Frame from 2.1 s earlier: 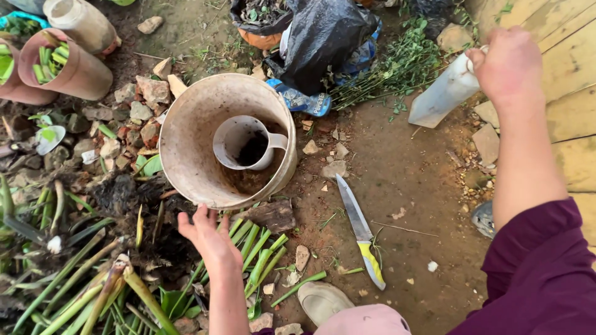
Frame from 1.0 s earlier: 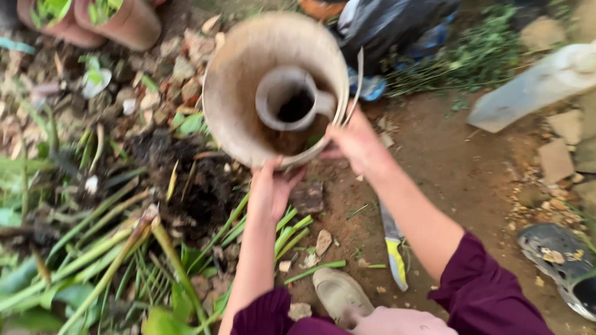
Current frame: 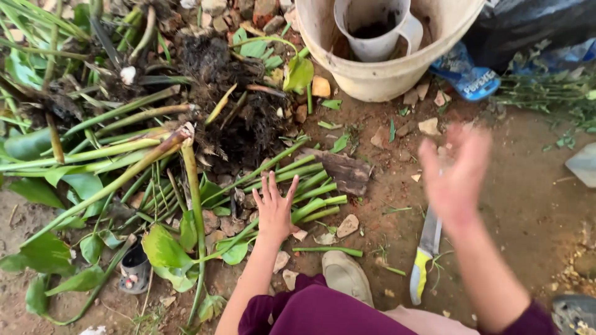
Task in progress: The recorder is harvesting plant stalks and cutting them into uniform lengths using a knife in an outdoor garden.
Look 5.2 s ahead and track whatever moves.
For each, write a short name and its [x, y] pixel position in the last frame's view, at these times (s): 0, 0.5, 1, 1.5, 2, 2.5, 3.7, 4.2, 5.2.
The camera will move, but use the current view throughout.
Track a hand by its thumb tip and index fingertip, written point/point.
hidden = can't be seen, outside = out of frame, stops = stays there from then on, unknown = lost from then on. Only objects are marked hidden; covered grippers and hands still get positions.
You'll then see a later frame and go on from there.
plastic pitcher with handle: [374, 26] [374, 23] outside outside [580, 130] [547, 139] stops
knife with yellow handle: [429, 240] [429, 240] [429, 240] [429, 240] [429, 240] [429, 240] [429, 240] [433, 236] [358, 178]
bunch of trimmed green leafy stalks: [287, 197] [285, 202] [288, 199] [294, 193] [279, 191] [278, 192] [312, 198] [303, 188] [312, 174]
left hand: [297, 232]/[294, 174] [300, 231]/[285, 176] [309, 230]/[298, 171] [314, 221]/[316, 164] [297, 213]/[285, 157] [295, 203]/[281, 171] [344, 200]/[320, 182] [304, 182]/[304, 166] [336, 181]/[314, 146]
right hand: [421, 145]/[447, 136] [394, 20]/[403, 12] outside outside outside/[595, 161] [394, 215]/[403, 203] [403, 217]/[427, 206] [422, 264]/[440, 249] [368, 201]/[379, 203]

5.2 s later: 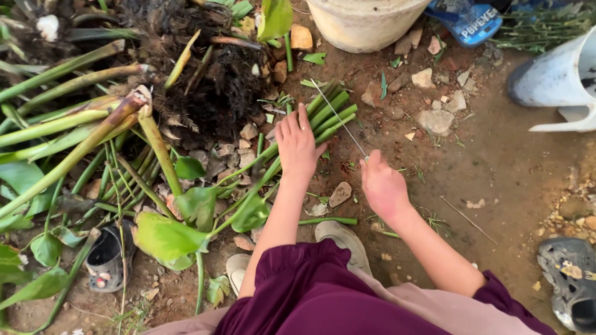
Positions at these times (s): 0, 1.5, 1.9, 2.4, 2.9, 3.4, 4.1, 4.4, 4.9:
knife with yellow handle: [352, 138] [343, 145] [341, 141] [314, 115] [329, 134] [326, 129] [326, 126] [326, 131] [355, 111]
bunch of trimmed green leafy stalks: [298, 140] [299, 142] [300, 139] [298, 141] [288, 142] [290, 141] [286, 147] [285, 157] [290, 137]
left hand: [325, 145]/[299, 105] [309, 136]/[305, 112] [309, 136]/[306, 113] [311, 134]/[305, 114] [310, 137]/[305, 116] [307, 139]/[305, 118] [296, 142]/[293, 124] [303, 145]/[301, 132] [309, 120]/[309, 101]
right hand: [362, 163]/[374, 164] [357, 172]/[370, 175] [354, 168]/[369, 173] [329, 141]/[340, 144] [339, 160]/[353, 163] [335, 156]/[348, 158] [341, 154]/[353, 151] [339, 157]/[351, 147] [361, 146]/[369, 153]

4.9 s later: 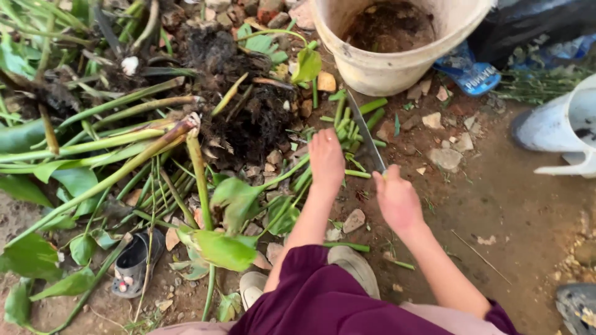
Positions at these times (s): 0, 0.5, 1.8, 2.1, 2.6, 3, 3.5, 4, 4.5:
knife with yellow handle: [371, 145] [350, 155] [326, 154] [339, 169] [333, 161] [328, 157] [338, 169] [362, 155] [340, 178]
bunch of trimmed green leafy stalks: [312, 166] [298, 178] [305, 180] [306, 183] [305, 185] [303, 185] [304, 188] [313, 175] [299, 190]
left hand: [329, 152]/[331, 135] [315, 176]/[308, 143] [323, 167]/[316, 151] [320, 166]/[317, 153] [321, 166]/[319, 156] [327, 169]/[322, 157] [321, 171]/[319, 161] [329, 156]/[327, 142] [316, 181]/[307, 154]
right hand: [375, 176]/[383, 183] [363, 184]/[375, 184] [339, 179]/[349, 180] [349, 194]/[362, 195] [342, 182]/[352, 183] [339, 176]/[348, 176] [347, 188]/[357, 182] [371, 182]/[383, 183] [357, 205]/[368, 204]

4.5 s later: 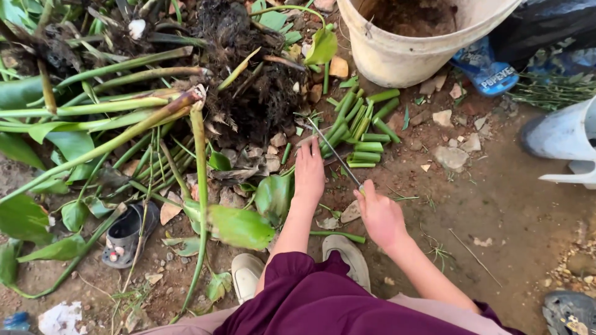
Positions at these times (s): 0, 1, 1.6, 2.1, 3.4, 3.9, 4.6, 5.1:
knife with yellow handle: [343, 165] [328, 150] [329, 144] [334, 149] [359, 165] [345, 187] [335, 157] [342, 153]
bunch of trimmed green leafy stalks: [300, 174] [300, 173] [303, 168] [297, 180] [283, 168] [292, 170] [316, 183] [253, 177]
left hand: [317, 166]/[311, 138] [318, 161]/[317, 140] [319, 159]/[318, 139] [314, 161]/[313, 160] [243, 181]/[259, 172] [257, 198]/[270, 192] [296, 190]/[308, 188] [220, 184]/[234, 179]
right hand: [357, 194]/[368, 194] [343, 177]/[352, 179] [339, 170]/[348, 170] [344, 176]/[353, 174] [372, 194]/[384, 199] [351, 202]/[363, 203] [353, 192]/[356, 180] [347, 170]/[358, 170]

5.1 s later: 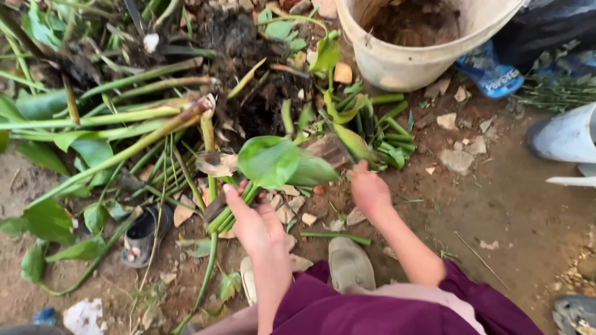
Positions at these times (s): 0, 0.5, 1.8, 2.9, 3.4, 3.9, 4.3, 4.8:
knife with yellow handle: [348, 154] [365, 156] hidden [339, 161] [344, 166] [336, 162] [330, 153] [406, 146]
bunch of trimmed green leafy stalks: [261, 179] [315, 159] [342, 151] [330, 151] [338, 148] [326, 142] [331, 137] hidden
left hand: [229, 185]/[242, 180] [294, 165]/[300, 163] [318, 147]/[326, 143] [316, 164]/[301, 157] [319, 162]/[316, 155] [319, 163]/[319, 153] [320, 171]/[319, 167] [337, 117]/[328, 110]
right hand: [354, 171]/[365, 171] [379, 184]/[389, 188] [386, 180]/[386, 174] [353, 186]/[365, 188] [357, 193]/[369, 195] [348, 186]/[360, 190] [341, 175]/[352, 175] [411, 178]/[418, 180]

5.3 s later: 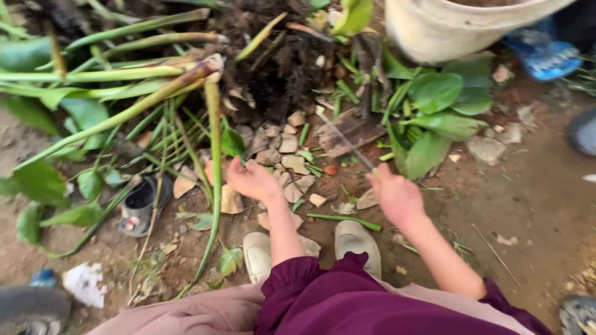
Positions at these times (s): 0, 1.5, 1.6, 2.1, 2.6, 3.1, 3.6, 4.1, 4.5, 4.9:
knife with yellow handle: [355, 151] [381, 155] [393, 138] [415, 144] [427, 150] [420, 147] [419, 156] [415, 159] [416, 150] [399, 154]
long water hyacinth plant with reddish base: [147, 88] [138, 94] [134, 92] [245, 144] [254, 130] [243, 121] [242, 123] [238, 132] [273, 150] [275, 153]
left hand: [250, 163]/[239, 156] [196, 118]/[150, 55] [191, 121]/[143, 58] [322, 166]/[312, 119] [347, 177]/[355, 120] [311, 148]/[291, 72] [296, 137]/[284, 98] [294, 138]/[281, 109] [326, 154]/[321, 132] [327, 157]/[323, 131]
right hand: [371, 178]/[384, 176] [397, 184]/[409, 187] [407, 177]/[418, 182] [425, 179]/[434, 185] [431, 183]/[437, 193] [426, 182]/[432, 190] [427, 192]/[435, 197] [423, 193]/[432, 199] [428, 192]/[440, 196] [411, 191]/[426, 194]

